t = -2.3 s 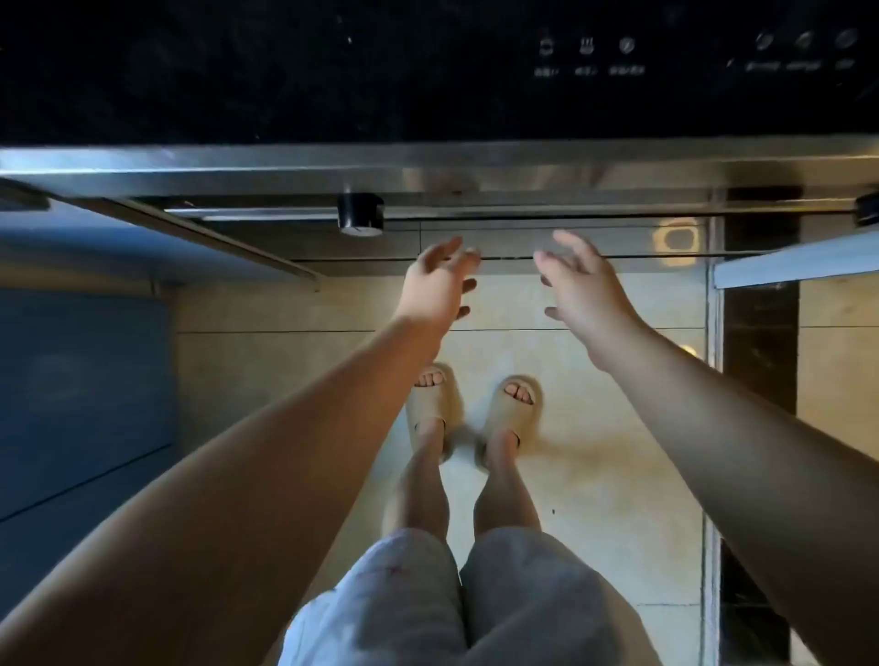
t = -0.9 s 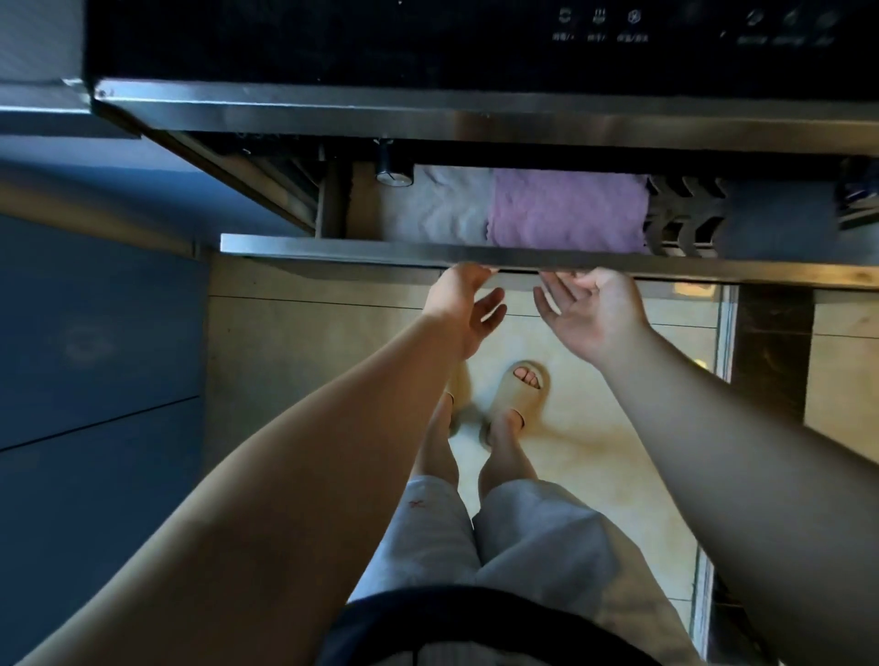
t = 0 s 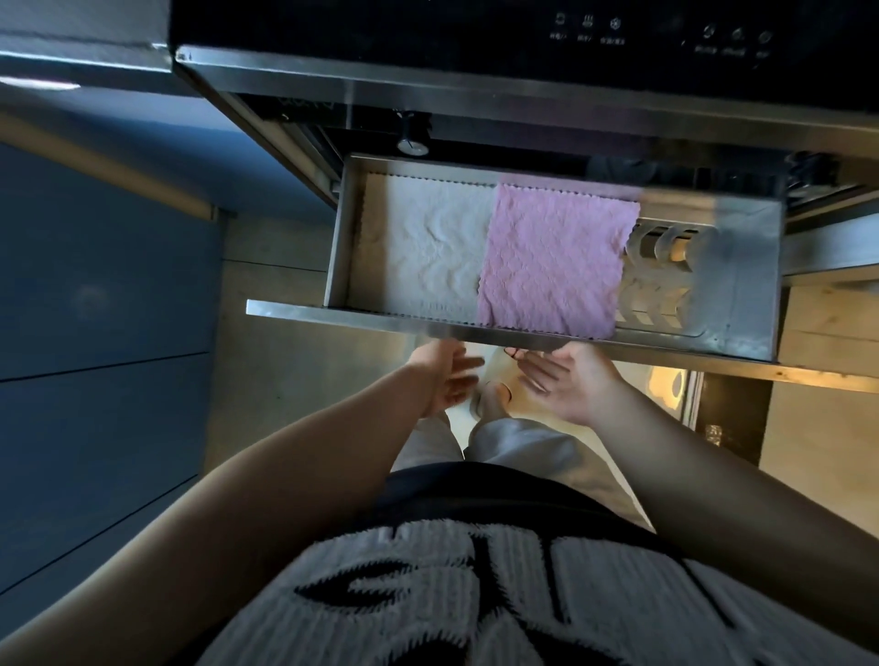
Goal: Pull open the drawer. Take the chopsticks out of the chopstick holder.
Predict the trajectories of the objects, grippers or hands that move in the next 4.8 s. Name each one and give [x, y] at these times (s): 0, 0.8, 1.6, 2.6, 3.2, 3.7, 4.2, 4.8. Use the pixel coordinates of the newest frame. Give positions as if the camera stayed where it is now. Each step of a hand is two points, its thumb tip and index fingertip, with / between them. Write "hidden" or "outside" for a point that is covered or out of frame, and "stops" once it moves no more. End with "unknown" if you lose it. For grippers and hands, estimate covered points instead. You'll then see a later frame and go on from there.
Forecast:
stainless steel drawer: [552, 268] outside stops
left hand: [461, 351]/[473, 355] [313, 370]/[271, 332] outside outside outside outside outside outside
right hand: [548, 359]/[531, 350] [365, 338]/[329, 256] outside outside outside outside outside outside

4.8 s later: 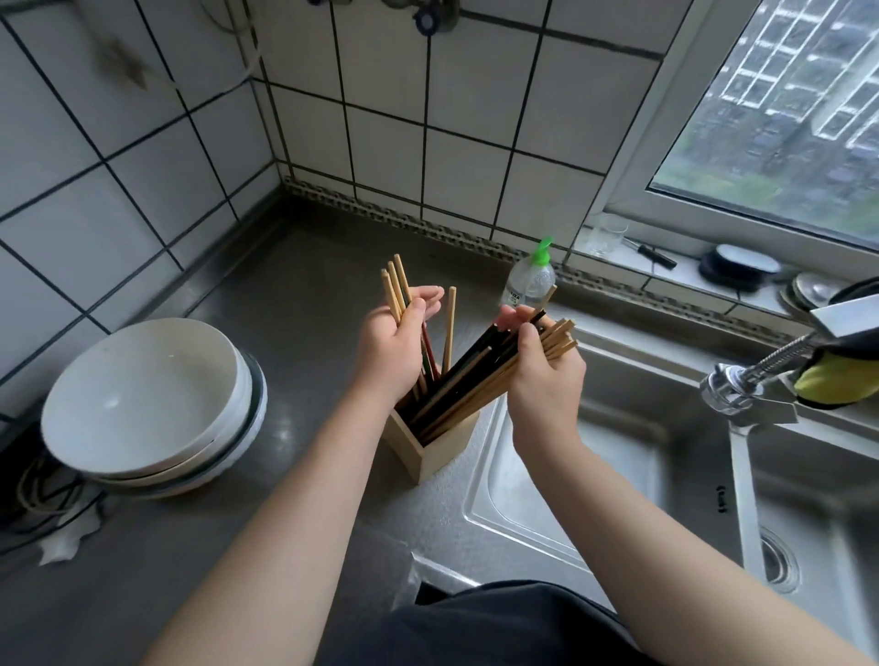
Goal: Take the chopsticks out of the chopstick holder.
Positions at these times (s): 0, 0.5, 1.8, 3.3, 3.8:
bunch of light wooden chopsticks: [405, 323] [411, 302] [379, 297] outside hidden
bunch of wooden and dark green chopsticks: [497, 378] [528, 350] [540, 320] outside hidden
left hand: [418, 295]/[442, 292] [422, 263]/[447, 260] [389, 250]/[416, 242] outside unknown
right hand: [525, 326]/[513, 312] [567, 291]/[552, 282] [622, 201]/[599, 242] unknown

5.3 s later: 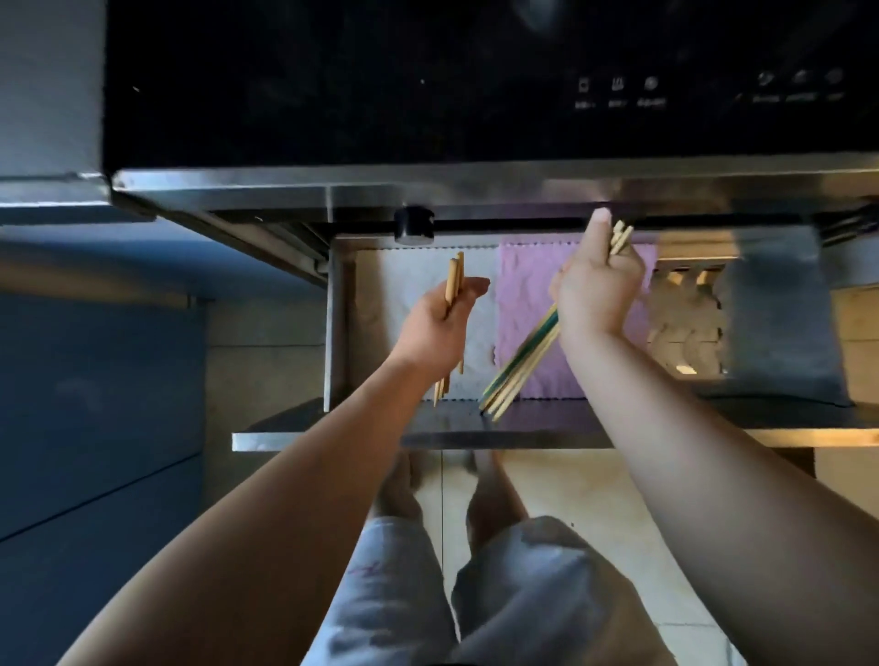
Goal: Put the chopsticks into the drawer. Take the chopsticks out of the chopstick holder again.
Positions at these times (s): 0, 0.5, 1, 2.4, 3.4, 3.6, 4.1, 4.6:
bunch of light wooden chopsticks: [449, 327] [456, 313] [454, 309] [312, 554] hidden hidden hidden hidden
bunch of wooden and dark green chopsticks: [556, 323] [505, 316] [486, 318] [368, 578] hidden hidden hidden hidden
left hand: [468, 291]/[485, 285] [464, 290]/[474, 291] [453, 321]/[456, 320] outside outside outside outside outside
right hand: [605, 210]/[583, 257] [521, 242]/[515, 268] [489, 295]/[494, 295] outside/[43, 548] outside outside outside unknown

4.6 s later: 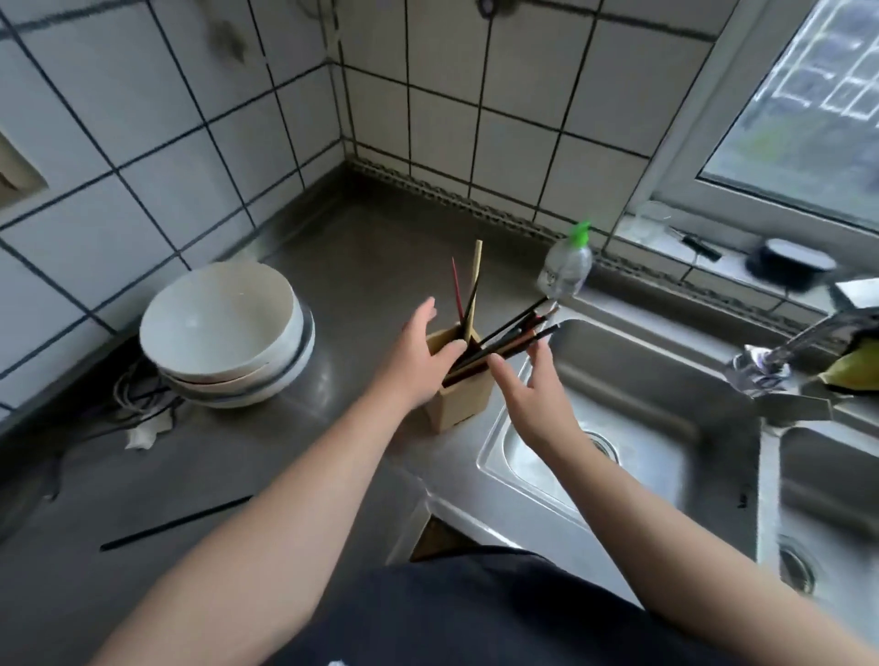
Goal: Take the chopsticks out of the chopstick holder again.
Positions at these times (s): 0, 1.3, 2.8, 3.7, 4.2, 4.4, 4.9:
single black chopstick: [179, 522] [179, 522] [179, 522] [179, 522] [205, 512] [211, 507] [238, 411]
bunch of teal, red and wooden chopsticks: [467, 299] [451, 305] [351, 260] [145, 526] [176, 523] [178, 524] [230, 402]
bunch of black, red and wooden chopsticks: [501, 343] [503, 350] [538, 248] [325, 388] [354, 397] [364, 390] [411, 376]
left hand: [461, 342]/[433, 300] [479, 305]/[477, 328] [344, 216]/[366, 217] [220, 465]/[214, 475] [249, 501]/[246, 500] [248, 489]/[235, 488] [252, 379]/[241, 388]
right hand: [491, 355]/[509, 334] [487, 324]/[484, 331] [556, 194]/[527, 197] [313, 344]/[294, 359] [346, 353]/[328, 365] [358, 343]/[341, 357] [413, 327]/[390, 337]

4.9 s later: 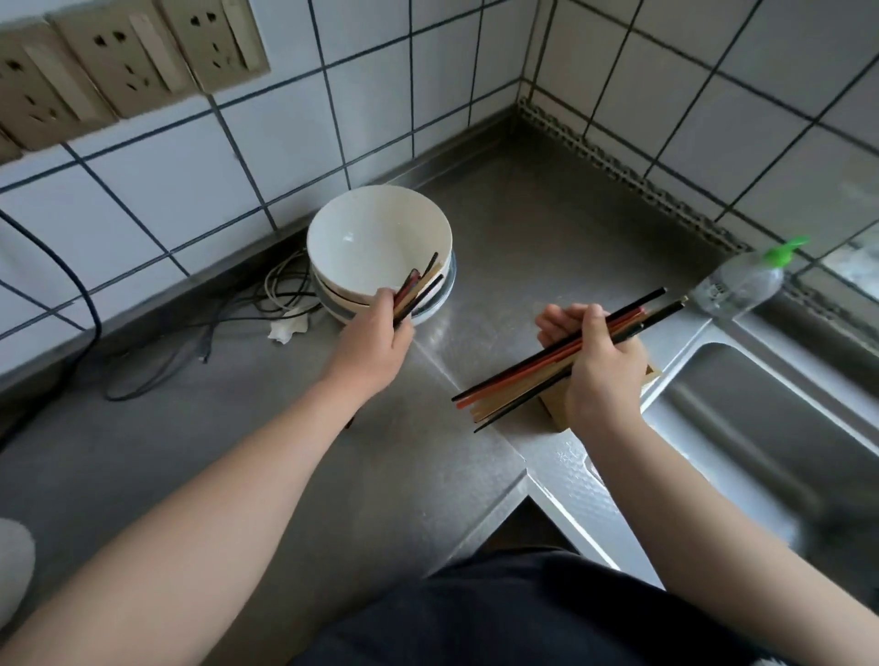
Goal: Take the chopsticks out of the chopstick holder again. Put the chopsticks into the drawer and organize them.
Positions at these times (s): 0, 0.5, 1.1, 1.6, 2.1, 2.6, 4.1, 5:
single black chopstick: [390, 341] [532, 288] outside hidden hidden hidden outside outside
bunch of teal, red and wooden chopsticks: [385, 330] [492, 295] [847, 534] outside hidden hidden outside outside
bunch of black, red and wooden chopsticks: [570, 360] [672, 379] outside hidden hidden hidden outside outside
left hand: [409, 314]/[397, 320] [518, 245]/[524, 276] outside outside unknown
right hand: [595, 310]/[566, 314] [716, 333]/[687, 329] outside unknown

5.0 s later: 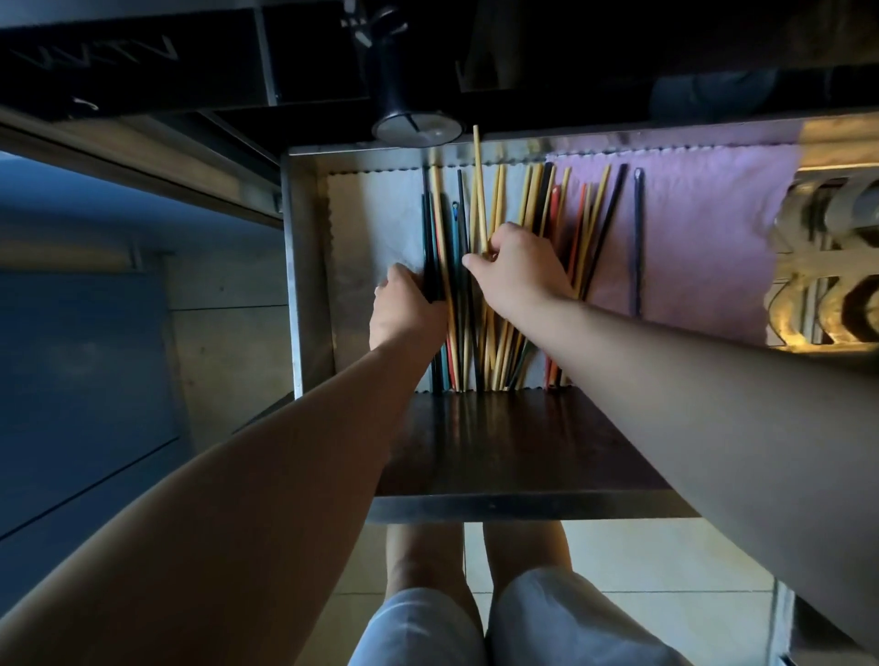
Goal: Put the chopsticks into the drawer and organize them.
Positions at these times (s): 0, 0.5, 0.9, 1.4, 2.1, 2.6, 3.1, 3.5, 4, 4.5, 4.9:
bunch of light wooden chopsticks: [481, 268] [481, 268] [459, 279] [459, 276] [484, 277] [465, 273] [435, 281] [456, 275] [467, 269] [478, 271] [507, 271]
bunch of wooden and dark green chopsticks: [515, 282] [515, 282] [581, 274] [583, 277] [573, 279] [546, 269] [519, 259] [526, 256] [605, 263] [633, 283] [650, 289]
left hand: [434, 299]/[419, 285] [457, 300]/[449, 306] [459, 287]/[464, 283] [472, 286]/[471, 287] [492, 290]/[488, 290] [477, 275]/[475, 288] [441, 291]/[450, 291] [477, 289]/[466, 284] [484, 297]/[464, 285] [486, 283]/[472, 287] [526, 277]/[512, 283]
right hand: [472, 248]/[491, 249] [535, 262]/[552, 279] [550, 257]/[550, 278] [559, 269]/[550, 283] [540, 277]/[536, 275] [523, 263]/[524, 259] [496, 264]/[512, 266] [508, 249]/[520, 262] [579, 250]/[568, 284] [592, 256]/[584, 279] [595, 271]/[587, 283]

